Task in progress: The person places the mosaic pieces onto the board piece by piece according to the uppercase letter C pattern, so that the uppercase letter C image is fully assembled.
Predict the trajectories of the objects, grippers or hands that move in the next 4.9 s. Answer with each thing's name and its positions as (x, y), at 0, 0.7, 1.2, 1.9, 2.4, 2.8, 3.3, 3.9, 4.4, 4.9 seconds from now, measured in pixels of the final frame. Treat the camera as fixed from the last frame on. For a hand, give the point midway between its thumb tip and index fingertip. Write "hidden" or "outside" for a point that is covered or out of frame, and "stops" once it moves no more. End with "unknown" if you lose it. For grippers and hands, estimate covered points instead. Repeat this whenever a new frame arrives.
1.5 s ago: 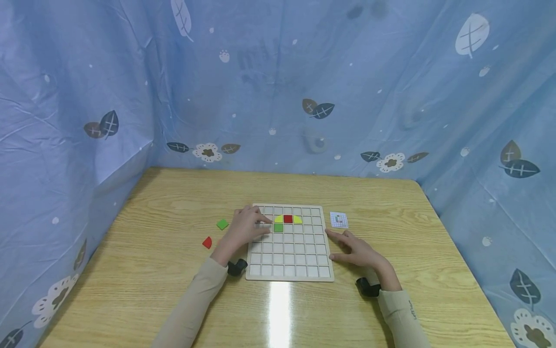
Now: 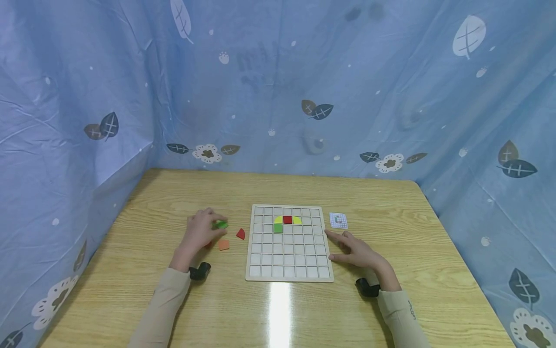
green square tile: (222, 225) (222, 225) (226, 224) (242, 228) (254, 232) (263, 233) (272, 236) (278, 238) stops
left hand: (227, 227) (220, 227) (225, 226) (241, 230) (253, 233) (262, 235) (272, 237) (277, 239) (279, 241) (274, 240)

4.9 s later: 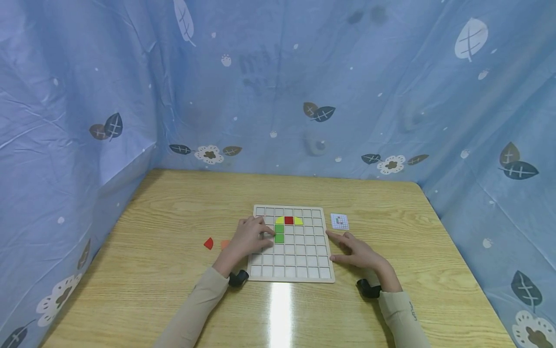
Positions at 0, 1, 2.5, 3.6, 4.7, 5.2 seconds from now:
red quarter-circle tile: (208, 244) hidden (207, 242) (231, 242) (261, 246) (273, 249)
left hand: (275, 241) (244, 240) (207, 246) (232, 244) (263, 248) (275, 250)

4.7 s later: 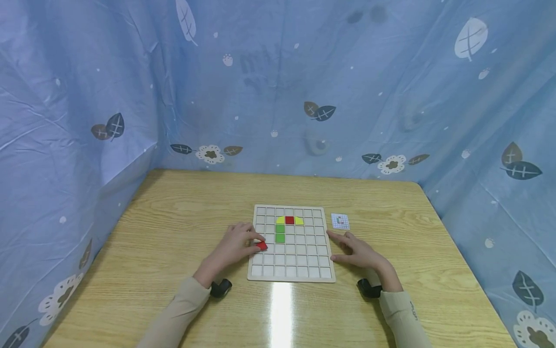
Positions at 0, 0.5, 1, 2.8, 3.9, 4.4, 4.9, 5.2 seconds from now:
red quarter-circle tile: (261, 246) (273, 248) (278, 248) stops
orange square tile: (226, 244) (226, 244) (226, 244) hidden (226, 244) (227, 244) (234, 243) (240, 242)
left hand: (264, 248) (276, 250) (281, 249) (252, 244) (225, 247) (226, 246) (233, 245) (239, 245)

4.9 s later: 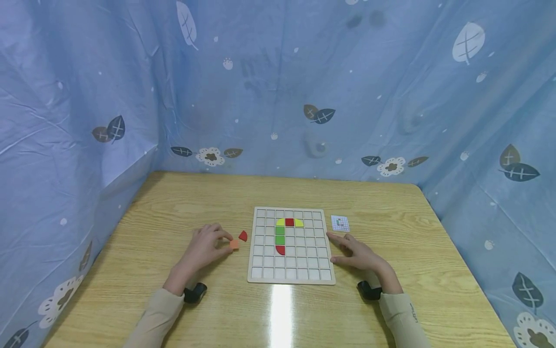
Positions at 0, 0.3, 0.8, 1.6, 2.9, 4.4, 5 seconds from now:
orange square tile: (234, 245) (241, 244) (253, 245) (274, 247) (290, 250) stops
left hand: (233, 247) (239, 247) (252, 248) (274, 249) (291, 253) (258, 242) (248, 237)

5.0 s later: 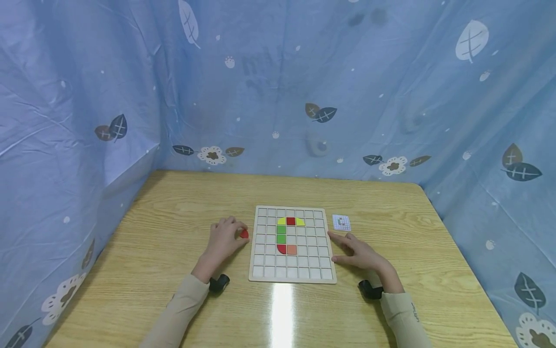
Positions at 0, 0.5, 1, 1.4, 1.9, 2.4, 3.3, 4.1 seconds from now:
red quarter-circle tile: (244, 234) (243, 232) (250, 232) (261, 234) (275, 239) (287, 242) (300, 249) (302, 249)
left hand: (249, 236) (244, 236) (251, 235) (262, 238) (275, 242) (287, 246) (302, 252) (303, 252)

